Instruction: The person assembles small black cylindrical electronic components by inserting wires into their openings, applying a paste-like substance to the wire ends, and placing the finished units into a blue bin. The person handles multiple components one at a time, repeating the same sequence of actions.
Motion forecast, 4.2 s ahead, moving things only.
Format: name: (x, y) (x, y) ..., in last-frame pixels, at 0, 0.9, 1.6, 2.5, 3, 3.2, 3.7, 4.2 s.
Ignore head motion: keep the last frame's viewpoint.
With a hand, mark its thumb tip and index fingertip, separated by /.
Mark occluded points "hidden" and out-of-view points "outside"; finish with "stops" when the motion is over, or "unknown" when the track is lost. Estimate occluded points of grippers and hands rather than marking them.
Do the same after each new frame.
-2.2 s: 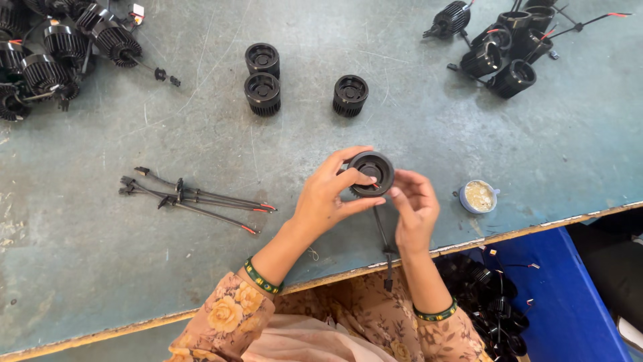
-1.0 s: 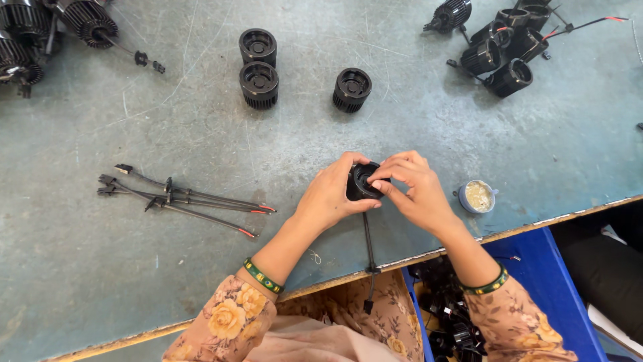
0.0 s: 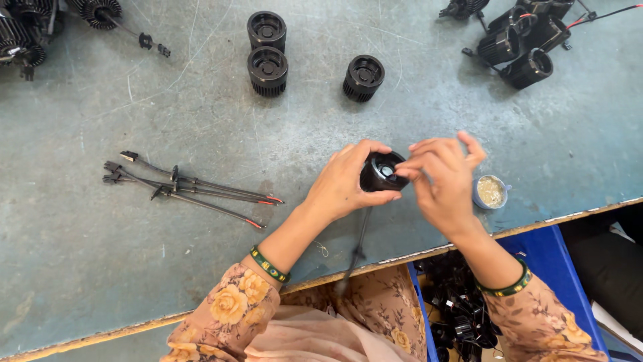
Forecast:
black finned cylindrical housing: (383, 172) (392, 174) (393, 153) stops
black cable with red tip: (359, 246) (427, 162) (435, 177) (457, 178) (443, 171) (438, 167) (439, 162) (458, 166)
left hand: (395, 198)/(384, 151) (436, 177)/(436, 155) (487, 199)/(486, 193) (496, 195)/(502, 187) (484, 188)/(487, 182) (479, 184)/(485, 178) (480, 179)/(483, 174) (501, 176)/(503, 172)
right hand: (405, 166)/(404, 170) (466, 157)/(470, 152) (412, 228)/(422, 221) (413, 231)/(424, 228) (413, 227)/(423, 221) (413, 226)/(424, 221) (413, 223)/(424, 218) (417, 220)/(426, 219)

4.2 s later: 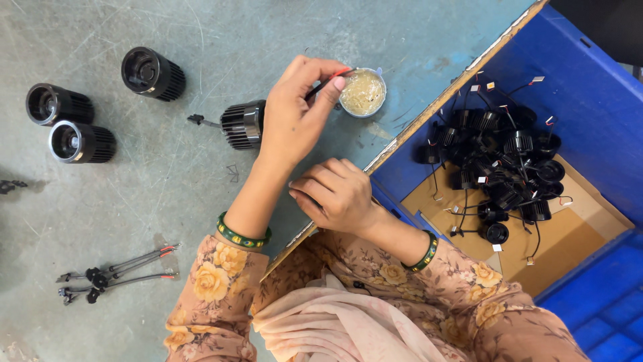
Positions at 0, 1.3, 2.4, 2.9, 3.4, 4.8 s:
black finned cylindrical housing: (244, 125) (244, 125) (244, 125) (244, 125) (257, 155) outside
black cable with red tip: (281, 113) (272, 116) (271, 112) (228, 133) (180, 208) outside
left hand: (342, 81)/(343, 73) (341, 85)/(331, 64) (344, 85)/(333, 69) (294, 87)/(292, 70) (230, 166)/(231, 161) (194, 160)/(192, 145)
right hand: (293, 190)/(297, 186) (296, 191)/(297, 183) (297, 190)/(299, 181) (292, 187)/(293, 182) (253, 198)/(263, 137) outside

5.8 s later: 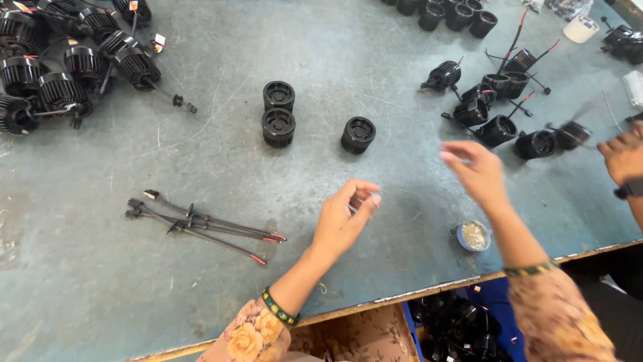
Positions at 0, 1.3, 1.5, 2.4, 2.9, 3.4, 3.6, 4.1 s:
black finned cylindrical housing: (358, 135) (340, 169) (360, 206) (367, 214) stops
black finned cylindrical housing: (278, 128) (318, 166) (321, 172) (334, 199) stops
black finned cylindrical housing: (278, 98) (334, 140) (350, 165) (349, 173) stops
black cable with red tip: (213, 219) (213, 219) (213, 219) (221, 185) (376, 230) (387, 248) (398, 240) (395, 265)
black cable with red tip: (198, 233) (198, 233) (198, 233) (198, 233) (198, 233) (198, 233) (198, 233) (269, 197)
left hand: (376, 198)/(374, 190) (302, 151)/(301, 142) (358, 180)/(354, 165) (223, 186)/(218, 178) (353, 220)/(354, 213) (362, 239)/(365, 231) (328, 259)/(334, 242) (274, 200)/(281, 198)
right hand: (443, 156)/(447, 146) (330, 181)/(332, 162) (348, 222)/(347, 183) (376, 264)/(375, 252) (368, 262)/(376, 233) (391, 250)/(390, 241) (411, 243)/(410, 237) (398, 250)/(389, 251)

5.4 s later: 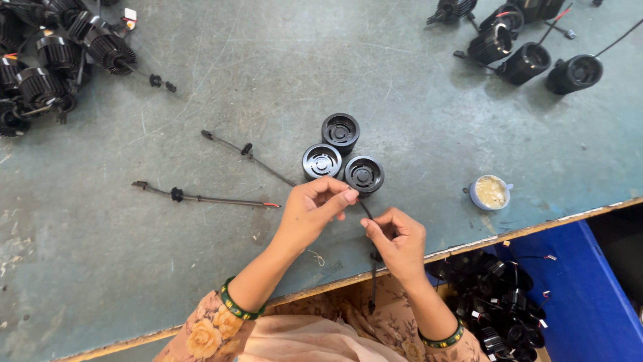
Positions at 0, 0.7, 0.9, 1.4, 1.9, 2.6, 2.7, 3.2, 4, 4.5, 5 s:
black finned cylindrical housing: (364, 175) (364, 175) (364, 175) (364, 175) (364, 175) (364, 175) (363, 178) (357, 178) (357, 176) (360, 179) (349, 180)
black cable with red tip: (373, 229) (375, 244) (379, 243) (383, 251) (382, 252) (399, 228) (400, 228) (400, 232) (392, 257) stops
left hand: (350, 196)/(351, 197) (357, 203)/(356, 203) (356, 198)/(359, 202) (358, 200)/(359, 196) (347, 201)/(343, 201) (355, 198)/(337, 172) (367, 204)/(343, 162) (366, 193)/(351, 152) (349, 181)/(344, 149) (352, 185)/(348, 148) (341, 170)/(353, 154)
right hand: (366, 222)/(374, 230) (366, 226)/(365, 221) (371, 224)/(369, 221) (371, 224)/(369, 221) (366, 224)/(366, 222) (404, 210)/(399, 205) (403, 211)/(400, 206) (404, 213)/(396, 211) (381, 227)/(377, 230) stops

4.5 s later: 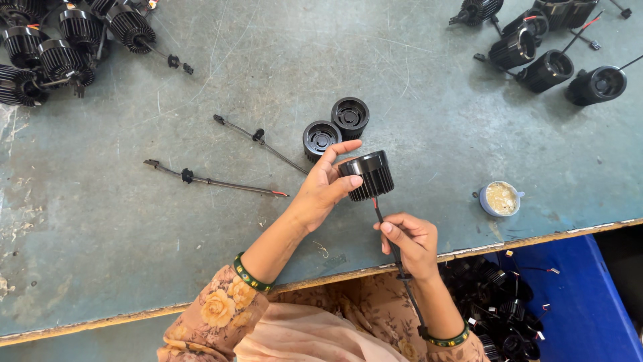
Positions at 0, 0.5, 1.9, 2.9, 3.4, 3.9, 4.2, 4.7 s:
black finned cylindrical housing: (368, 176) (357, 176) (358, 177) (355, 172) (355, 171) (368, 180) (378, 197) (375, 186)
black cable with red tip: (396, 259) (394, 257) (398, 257) (402, 253) (397, 247) (392, 245) (395, 252) (396, 244)
left hand: (359, 181)/(358, 144) (349, 165)/(362, 150) (351, 165)/(361, 147) (342, 153)/(363, 155) (342, 153)/(359, 153) (371, 182)/(367, 148) (392, 232)/(386, 172) (389, 215)/(365, 193)
right hand: (387, 226)/(378, 227) (384, 224)/(376, 227) (384, 223)/(377, 231) (386, 215)/(377, 225) (382, 211)/(374, 217) (379, 214)/(373, 214) (387, 211)/(381, 200) (386, 218)/(383, 217)

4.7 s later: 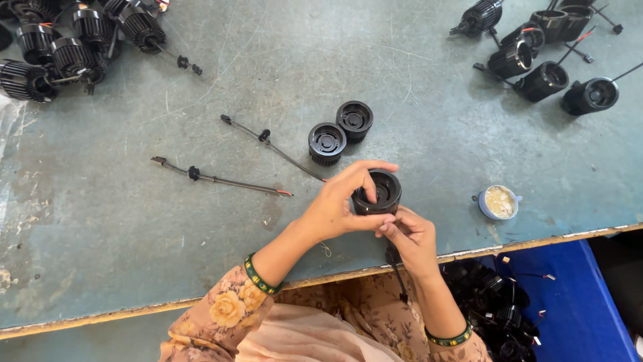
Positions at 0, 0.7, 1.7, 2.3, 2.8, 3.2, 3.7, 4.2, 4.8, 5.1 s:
black finned cylindrical housing: (377, 193) (368, 182) (375, 201) (367, 199) (367, 201) (372, 199) (381, 212) (373, 207) (376, 204) (376, 201)
black cable with red tip: (392, 249) (386, 237) (372, 255) (360, 260) (360, 265) (361, 264) (357, 273) (357, 266) (354, 262) (385, 204)
left hand: (388, 221)/(366, 199) (383, 205)/(365, 184) (383, 225)/(372, 204) (375, 224)/(367, 193) (376, 228)/(370, 179) (381, 226)/(375, 177) (385, 240)/(387, 189) (380, 235)/(378, 186) (381, 232)/(379, 181) (381, 230)/(380, 179)
right hand: (384, 223)/(381, 223) (380, 222)/(375, 220) (403, 213)/(406, 204) (379, 207)/(375, 195) (376, 205)/(373, 202) (383, 200)/(383, 200) (392, 220)/(391, 225) (385, 217)/(379, 209) (383, 208)/(384, 208) (414, 192)/(416, 197)

